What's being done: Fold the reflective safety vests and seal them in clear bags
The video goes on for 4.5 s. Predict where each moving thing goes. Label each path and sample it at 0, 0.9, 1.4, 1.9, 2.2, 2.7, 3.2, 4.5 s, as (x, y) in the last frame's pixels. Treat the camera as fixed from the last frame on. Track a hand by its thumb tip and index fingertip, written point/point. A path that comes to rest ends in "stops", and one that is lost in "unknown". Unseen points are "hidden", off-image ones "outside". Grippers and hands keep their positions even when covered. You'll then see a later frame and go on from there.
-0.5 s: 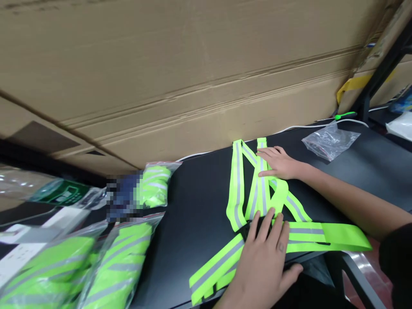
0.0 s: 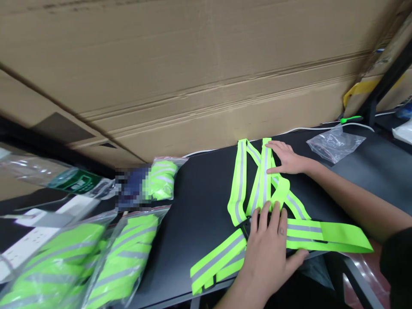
neon yellow reflective strap vest: (264, 199) (264, 200) (262, 198) (260, 196) (261, 201) (262, 203) (265, 206) (273, 210)
left hand: (306, 249)/(287, 210) (305, 246)/(287, 211) (308, 247)/(287, 212) (288, 248)/(281, 219) (269, 250)/(268, 230) (271, 250)/(270, 231) (273, 252)/(271, 240) (274, 252)/(272, 239)
right hand: (266, 172)/(264, 146) (270, 159)/(271, 150) (267, 167)/(264, 154) (268, 159)/(265, 149) (268, 180)/(260, 171) (300, 219)/(284, 203) (323, 251)/(315, 219) (351, 237)/(344, 219)

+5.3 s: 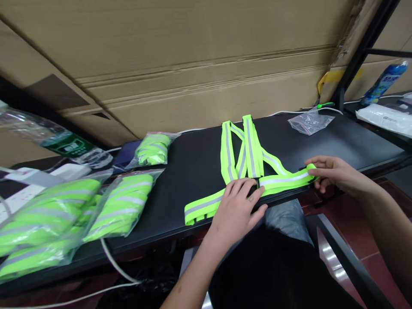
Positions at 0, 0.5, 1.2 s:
right hand: (307, 175)/(305, 167) (313, 196)/(308, 181) (316, 178)/(316, 168)

